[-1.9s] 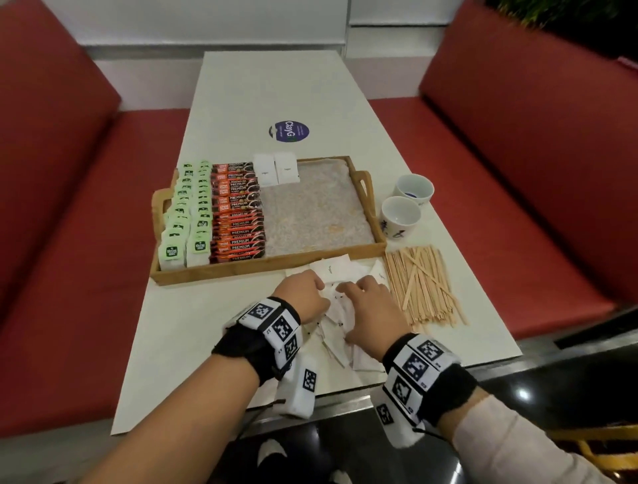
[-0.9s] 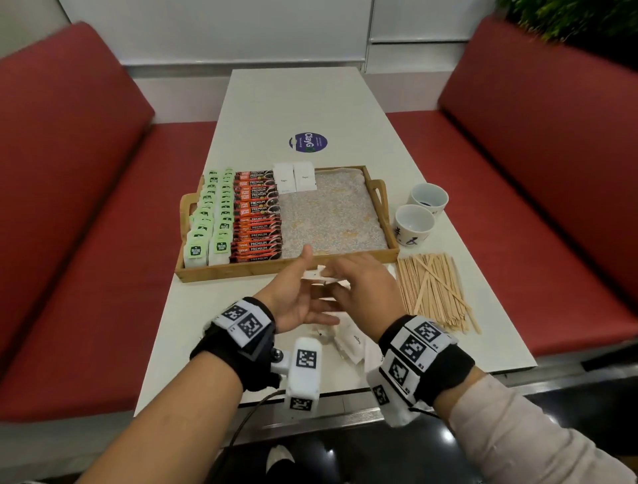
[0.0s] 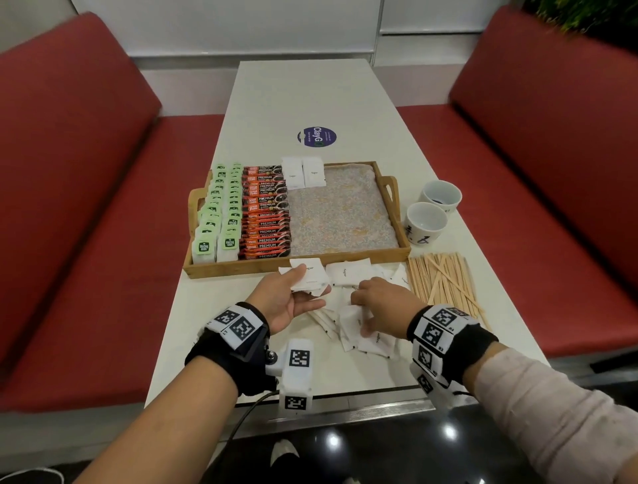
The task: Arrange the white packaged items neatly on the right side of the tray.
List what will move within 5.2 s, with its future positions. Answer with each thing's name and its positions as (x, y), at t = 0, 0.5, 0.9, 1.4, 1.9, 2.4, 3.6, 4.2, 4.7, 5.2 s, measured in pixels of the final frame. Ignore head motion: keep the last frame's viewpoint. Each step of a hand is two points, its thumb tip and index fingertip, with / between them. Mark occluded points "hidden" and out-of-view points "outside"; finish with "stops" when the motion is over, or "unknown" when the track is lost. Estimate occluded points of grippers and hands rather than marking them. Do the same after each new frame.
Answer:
stack of white sugar packets: (309, 275) (298, 270) (313, 257) (289, 236) (266, 202) (244, 168) (253, 166) (253, 160) (258, 164) (256, 165)
small bunch of white sugar packets: (359, 321) (346, 262) (331, 225) (315, 214) hidden hidden hidden hidden hidden hidden
white sugar packet: hidden hidden hidden hidden hidden hidden (267, 165) (316, 176) (313, 179) hidden
left hand: (306, 265)/(318, 271) (298, 261)/(305, 260) (304, 236)/(326, 241) (292, 232)/(299, 224) (276, 206)/(275, 188) (250, 169)/(244, 155) (263, 164)/(258, 155) (264, 158)/(258, 149) (257, 156)/(263, 152) (270, 163)/(268, 150)
right hand: (360, 330)/(353, 307) (345, 278)/(352, 257) (320, 239)/(333, 223) (319, 207)/(329, 203) (287, 192)/(291, 198) (308, 173)/(311, 167) (272, 161)/(278, 167) (324, 178)/(326, 182) (326, 184)/(329, 183) (272, 162)/(284, 154)

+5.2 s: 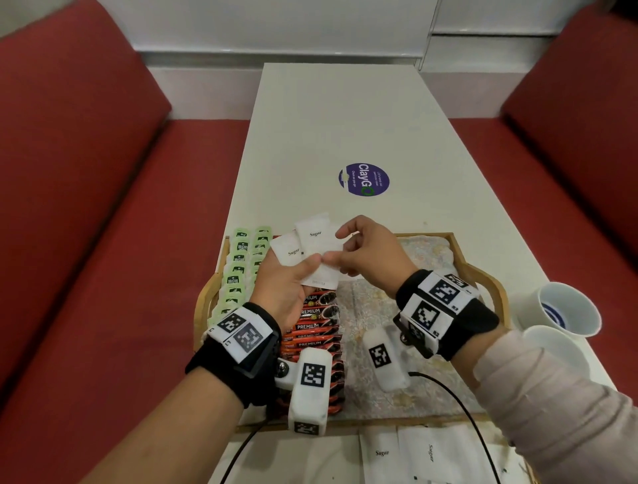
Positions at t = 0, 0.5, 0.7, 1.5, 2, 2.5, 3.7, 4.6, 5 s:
stack of white sugar packets: (296, 255) (290, 243) (280, 244) (292, 251) (306, 257) (301, 261) (312, 259) hidden hidden
white sugar packet: (317, 236) (340, 256) (366, 257) (343, 271) (343, 270) (343, 270) hidden hidden hidden
white sugar packet: hidden hidden hidden hidden (329, 255) (379, 257) (372, 274) hidden hidden
white sugar packet: hidden hidden hidden hidden hidden hidden (333, 259) (345, 278) (344, 279)
left hand: (318, 256)/(313, 229) (297, 231)/(296, 225) (286, 233)/(285, 227) (298, 243)/(295, 234) (328, 252)/(317, 238) (298, 246)/(303, 240) (324, 254)/(311, 241) (293, 235)/(289, 229) (311, 243)/(302, 231)
right hand: (321, 255)/(338, 240) (343, 254)/(348, 238) (368, 254)/(372, 244) (343, 264)/(356, 249) (328, 237)/(334, 242) (385, 239)/(387, 242) (332, 242)/(343, 247) (347, 259)/(352, 261) (346, 252)/(353, 254)

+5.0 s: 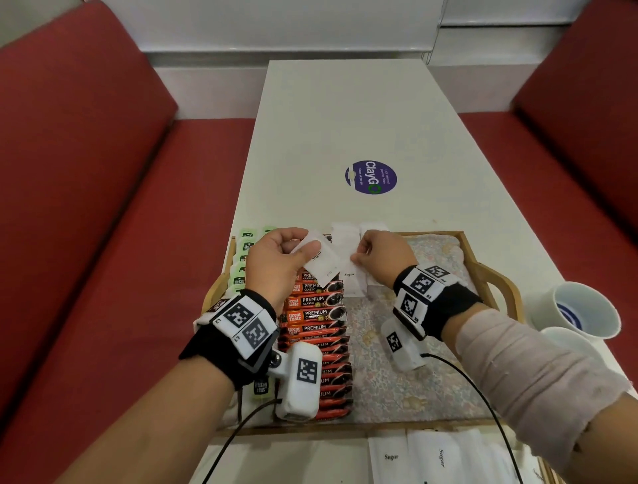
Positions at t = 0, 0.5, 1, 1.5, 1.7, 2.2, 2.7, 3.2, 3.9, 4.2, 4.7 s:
white sugar packet: (321, 259) (355, 254) (382, 270) stops
stack of white sugar packets: hidden hidden hidden hidden hidden hidden (453, 458) (437, 467) (367, 452) (327, 449) (305, 467)
left hand: (317, 244)/(308, 231) (360, 238)/(345, 214) (341, 242)/(334, 222) (346, 254)/(340, 235) (365, 275)/(363, 257) (445, 426)/(450, 401) outside/(426, 444) outside/(422, 435) (381, 473)/(377, 470) (329, 474)/(328, 442) outside/(309, 452)
right hand: (353, 252)/(360, 254) (364, 245)/(372, 248) (394, 267)/(400, 269) (387, 265)/(399, 276) (406, 268)/(422, 274) (486, 415)/(495, 413) (432, 478)/(468, 438) outside/(437, 439) outside/(377, 454) (349, 473)/(341, 437) (323, 483)/(316, 460)

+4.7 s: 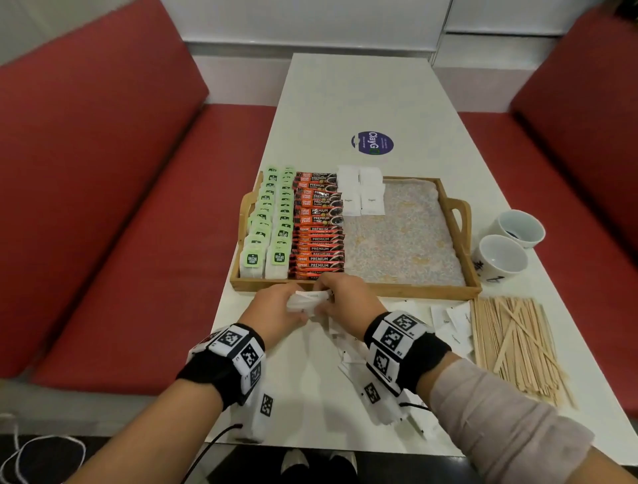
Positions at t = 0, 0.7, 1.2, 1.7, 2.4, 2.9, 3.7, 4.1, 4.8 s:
stack of white sugar packets: (308, 301) (317, 225) (316, 203) (313, 184) (317, 186) (319, 187) (324, 179) (327, 174) (330, 178)
white sugar packet: hidden hidden (351, 202) (361, 210) (352, 211) (352, 208) (353, 202) stops
white sugar packet: hidden hidden hidden hidden hidden (346, 239) (373, 195) (375, 199) (374, 190)
left hand: (308, 316)/(311, 295) (325, 224)/(336, 221) (325, 194)/(333, 191) (322, 176)/(328, 174) (320, 167)/(332, 172) (321, 181)/(334, 182) (328, 172)/(333, 171) (331, 167)/(336, 166) (334, 173)/(341, 169)
right hand: (319, 310)/(315, 297) (335, 215)/(337, 210) (359, 199)/(363, 188) (364, 206)/(371, 197) (353, 203)/(361, 195) (344, 184)/(345, 205) (372, 197)/(376, 193) (379, 201)/(385, 195) (355, 174)/(365, 172)

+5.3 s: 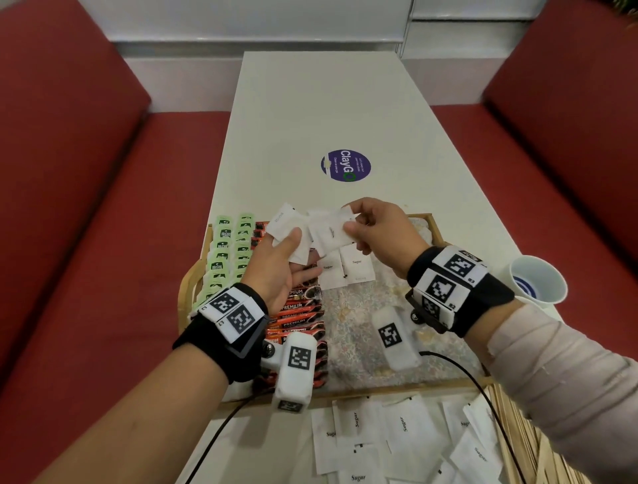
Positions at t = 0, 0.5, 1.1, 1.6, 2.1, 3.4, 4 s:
stack of white sugar packets: (290, 232) (299, 222) (285, 226) (291, 229) (303, 236) (297, 225) (302, 230)
white sugar packet: (332, 232) (332, 236) (334, 275) stops
white sugar packet: hidden hidden hidden hidden (324, 251) (361, 268) (358, 275)
left hand: (299, 229)/(303, 216) (315, 227)/(314, 213) (292, 223)/(292, 213) (290, 224)/(295, 220) (319, 244)/(313, 225) (308, 220)/(307, 213) (293, 222)/(306, 216)
right hand: (346, 225)/(344, 219) (336, 233)/(341, 236) (341, 274)/(348, 272) (334, 284)/(345, 259) (323, 230)/(321, 206) (377, 274)/(373, 275) (379, 282)/(382, 289)

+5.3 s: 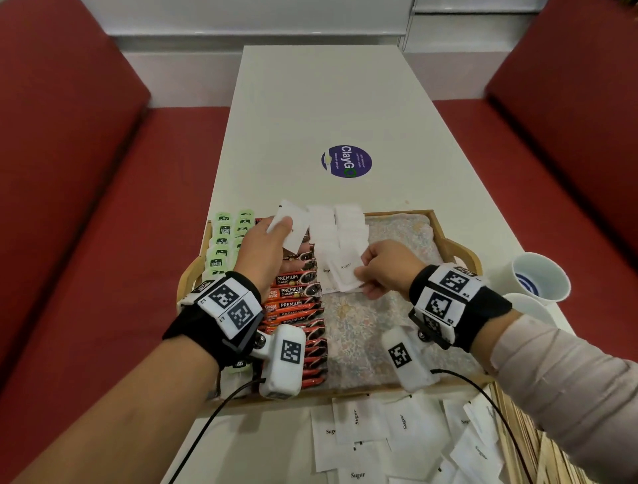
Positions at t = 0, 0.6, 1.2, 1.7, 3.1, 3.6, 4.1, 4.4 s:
white sugar packet: (345, 269) (333, 284) stops
white sugar packet: (290, 225) (295, 229) (312, 240) (350, 235) (364, 287) stops
left hand: (286, 216)/(295, 215) (293, 228)/(297, 220) (304, 233)/(308, 225) (350, 240)/(349, 225) (360, 302)/(346, 259) (430, 393)/(412, 369) (456, 455)/(435, 452) outside/(426, 449)
right hand: (358, 272)/(361, 267) (353, 286)/(349, 287) (350, 260)/(351, 270) (345, 250)/(355, 246) (390, 277)/(396, 286) (444, 383)/(455, 369) outside/(473, 455) outside/(462, 469)

